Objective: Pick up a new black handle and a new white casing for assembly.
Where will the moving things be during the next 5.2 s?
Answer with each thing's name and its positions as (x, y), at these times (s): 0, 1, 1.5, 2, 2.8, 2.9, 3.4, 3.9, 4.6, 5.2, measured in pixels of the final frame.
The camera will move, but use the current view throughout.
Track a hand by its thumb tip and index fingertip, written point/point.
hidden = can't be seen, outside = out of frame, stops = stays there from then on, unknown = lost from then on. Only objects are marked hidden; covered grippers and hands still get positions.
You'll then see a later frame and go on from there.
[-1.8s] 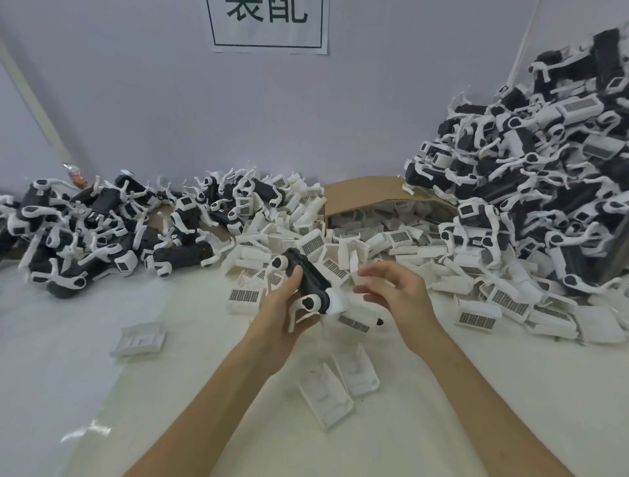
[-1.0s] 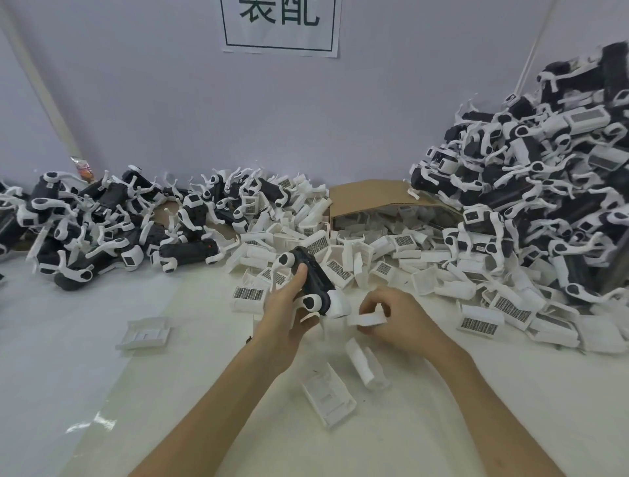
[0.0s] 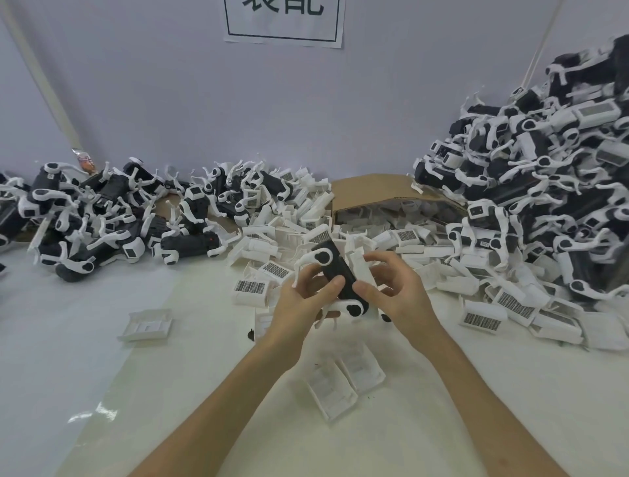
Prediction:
black handle with white legs: (339, 277) (334, 279) (346, 281) (352, 280) (349, 281) (350, 281) (343, 280) (346, 296) (341, 271) (341, 269)
white casing with grid panel: (361, 268) (346, 277) (352, 280) (354, 279) (350, 282) (351, 281) (342, 272) (349, 287) (344, 257) (344, 256)
left hand: (342, 278)/(339, 265) (334, 276)/(334, 265) (341, 272)/(351, 261) (358, 297)/(355, 261) (348, 297)/(354, 267) (354, 295)/(354, 263) (353, 280)/(359, 272) (349, 280)/(368, 282) (303, 252)/(331, 271) (337, 278)/(337, 278)
right hand: (350, 282)/(359, 256) (358, 277)/(346, 270) (352, 278)/(340, 270) (360, 268)/(343, 275) (353, 272)/(340, 272) (354, 272)/(341, 272) (383, 261)/(363, 270) (374, 271)/(355, 255) (379, 258)/(351, 268) (351, 289)/(345, 261)

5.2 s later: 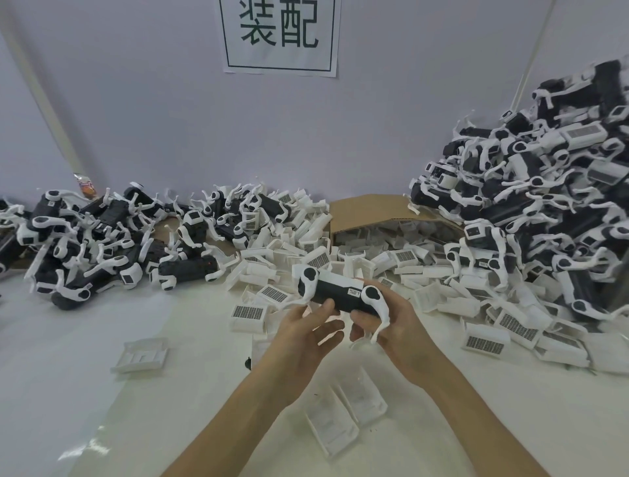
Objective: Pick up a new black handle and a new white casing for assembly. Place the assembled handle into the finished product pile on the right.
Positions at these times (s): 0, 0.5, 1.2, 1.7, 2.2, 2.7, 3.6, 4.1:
black handle with white legs: (339, 294) (344, 305) (371, 284) outside hidden hidden hidden hidden
black handle with white legs: (187, 269) (187, 269) (187, 269) (187, 269) (187, 269) (187, 269) (200, 236) (226, 219)
white casing with grid panel: (362, 397) (362, 397) (362, 397) (362, 397) (362, 397) (359, 363) (362, 311) (359, 307)
left hand: (335, 303)/(336, 304) (339, 315)/(338, 301) (289, 278)/(286, 276) (287, 287)/(292, 284) (291, 299)/(292, 287) (280, 288)/(283, 274) (228, 238)/(215, 221) (246, 204)/(229, 198)
right hand: (350, 315)/(343, 286) (357, 308)/(346, 296) (394, 275)/(386, 279) (443, 182)/(445, 168) (329, 359)/(325, 346) (334, 369)/(335, 352) (359, 316)/(357, 309) (369, 307)/(356, 300)

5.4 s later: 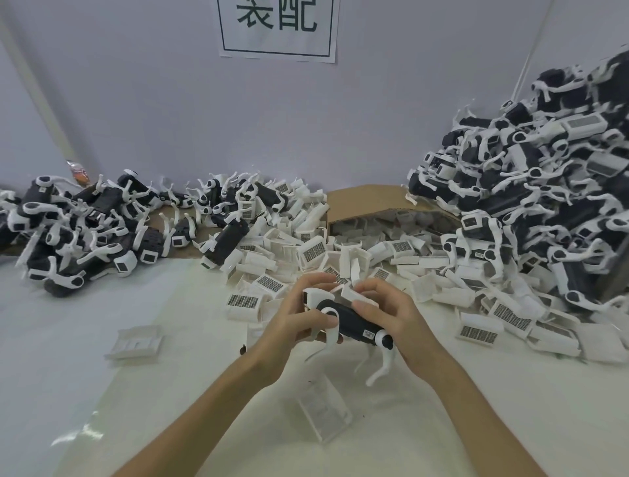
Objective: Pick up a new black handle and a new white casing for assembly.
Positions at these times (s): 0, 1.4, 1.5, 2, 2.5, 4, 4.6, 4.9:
black handle with white legs: (349, 321) (339, 306) (340, 308) (351, 307) (351, 316) (338, 346) (352, 291) (336, 300)
white casing with grid panel: (358, 296) (347, 295) (347, 297) (355, 287) (360, 305) (345, 338) (356, 294) (341, 305)
left hand: (335, 326)/(338, 284) (329, 307)/(328, 292) (330, 308)/(325, 295) (342, 325)/(332, 298) (346, 334)/(342, 298) (333, 322)/(327, 315) (337, 292)/(340, 295) (328, 290)/(340, 292)
right hand: (354, 302)/(349, 295) (344, 325)/(340, 293) (343, 326)/(340, 296) (379, 273)/(348, 283) (372, 296)/(346, 288) (343, 324)/(336, 326) (353, 294)/(359, 274) (341, 314)/(346, 285)

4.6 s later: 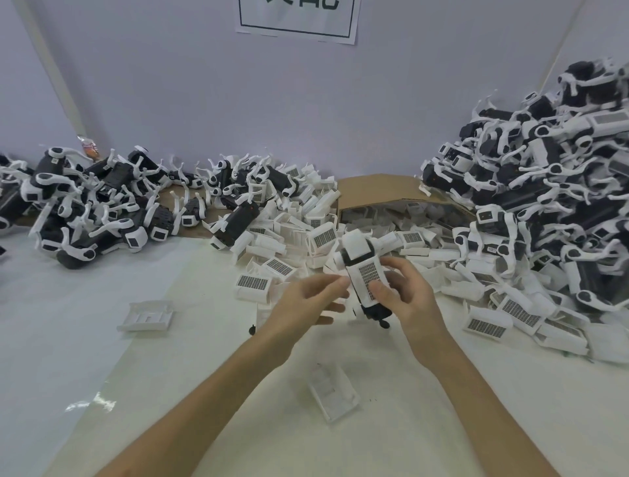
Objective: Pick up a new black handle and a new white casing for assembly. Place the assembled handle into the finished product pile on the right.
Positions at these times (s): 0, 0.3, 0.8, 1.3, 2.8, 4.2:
black handle with white legs: (366, 277) (349, 285) (344, 291) (346, 292) (344, 287) hidden
white casing with grid panel: (369, 280) (353, 290) (345, 292) (347, 293) (335, 300) hidden
left hand: (350, 278)/(351, 281) (341, 275)/(352, 278) (324, 266)/(351, 284) (344, 284)/(355, 285) (357, 309)/(349, 287) (310, 278)/(307, 257)
right hand: (365, 280)/(372, 261) (352, 299)/(358, 271) (332, 306)/(353, 274) (338, 303)/(357, 275) (345, 305)/(372, 251) (343, 288)/(341, 270)

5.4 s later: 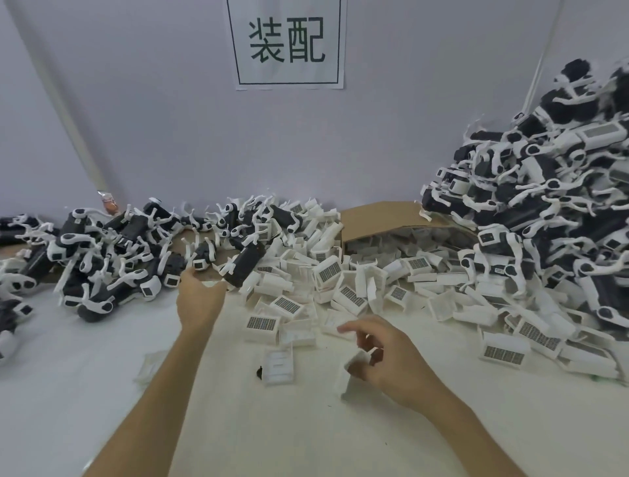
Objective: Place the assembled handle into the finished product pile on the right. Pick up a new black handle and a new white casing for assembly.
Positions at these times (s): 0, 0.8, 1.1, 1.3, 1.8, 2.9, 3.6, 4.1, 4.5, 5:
black handle with white legs: (244, 265) (289, 253) (329, 292) (333, 300) (361, 316) (353, 322) (357, 334) stops
white casing with grid panel: (353, 372) (374, 315) (400, 304) (412, 301) (399, 300) (358, 309) (358, 321) (356, 324) stops
left hand: (220, 283)/(194, 269) (285, 275)/(270, 254) (324, 315)/(314, 292) (327, 319)/(316, 296) (345, 349)/(350, 315) (353, 337)/(349, 305) (343, 347)/(346, 314) (338, 345)/(344, 324) (338, 350)/(346, 321) (338, 347)/(340, 328)
right hand: (347, 366)/(336, 339) (370, 324)/(363, 315) (384, 305)/(388, 305) (411, 314)/(409, 293) (385, 316)/(389, 280) (367, 336)/(352, 298) (350, 348)/(356, 307) (348, 354)/(356, 323) (350, 352)/(357, 322) (346, 351)/(350, 322)

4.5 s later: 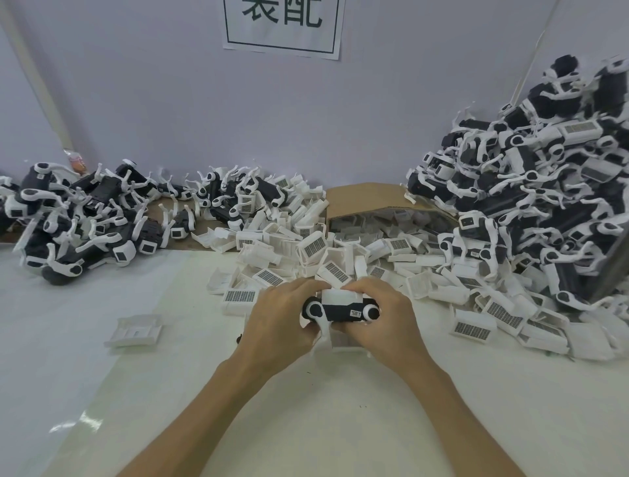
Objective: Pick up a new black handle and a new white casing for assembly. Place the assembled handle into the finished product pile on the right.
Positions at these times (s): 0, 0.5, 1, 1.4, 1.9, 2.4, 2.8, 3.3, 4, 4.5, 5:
black handle with white legs: (340, 310) (338, 310) (331, 314) (343, 318) (339, 292) (333, 300) (329, 296) (340, 287) hidden hidden hidden
white casing with grid panel: (341, 297) (339, 300) (334, 305) (345, 308) (338, 293) (330, 303) (328, 301) (339, 277) hidden hidden hidden
white casing with grid panel: (346, 340) (346, 340) (346, 340) (346, 340) (346, 340) (346, 340) (346, 340) (346, 340) (346, 340) (358, 317) (374, 294)
left hand: (319, 321)/(329, 294) (319, 318)/(322, 300) (308, 321)/(320, 302) (300, 323)/(335, 291) (274, 303)/(312, 252) (320, 315)/(325, 283) (321, 309)/(327, 282) (291, 270)/(278, 235) (297, 281)/(291, 253) (288, 304)/(273, 278) (278, 289)/(264, 263)
right hand: (330, 323)/(340, 294) (327, 322)/(333, 294) (328, 325)/(334, 303) (354, 293)/(337, 303) (346, 294)/(345, 279) (332, 313)/(333, 274) (329, 311)/(332, 277) (349, 275)/(346, 281) (397, 237)/(396, 223) (350, 314)/(353, 321) (380, 310)/(362, 280)

